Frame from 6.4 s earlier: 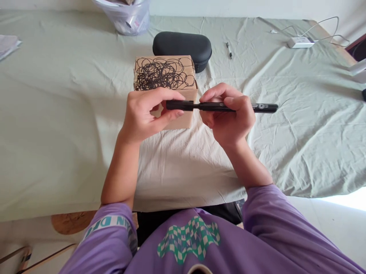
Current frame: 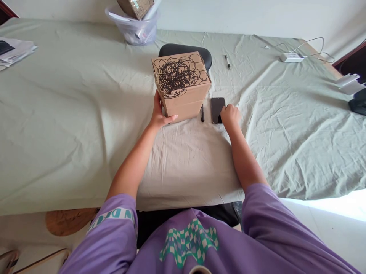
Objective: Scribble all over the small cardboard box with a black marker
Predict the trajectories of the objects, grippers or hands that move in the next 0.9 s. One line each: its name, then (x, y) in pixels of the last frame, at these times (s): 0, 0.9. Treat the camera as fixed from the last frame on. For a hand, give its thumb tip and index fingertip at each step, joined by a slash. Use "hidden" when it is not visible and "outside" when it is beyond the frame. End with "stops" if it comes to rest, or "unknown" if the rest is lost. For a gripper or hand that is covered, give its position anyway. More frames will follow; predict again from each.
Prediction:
right hand: (225, 108)/(224, 110) (200, 115)/(199, 110)

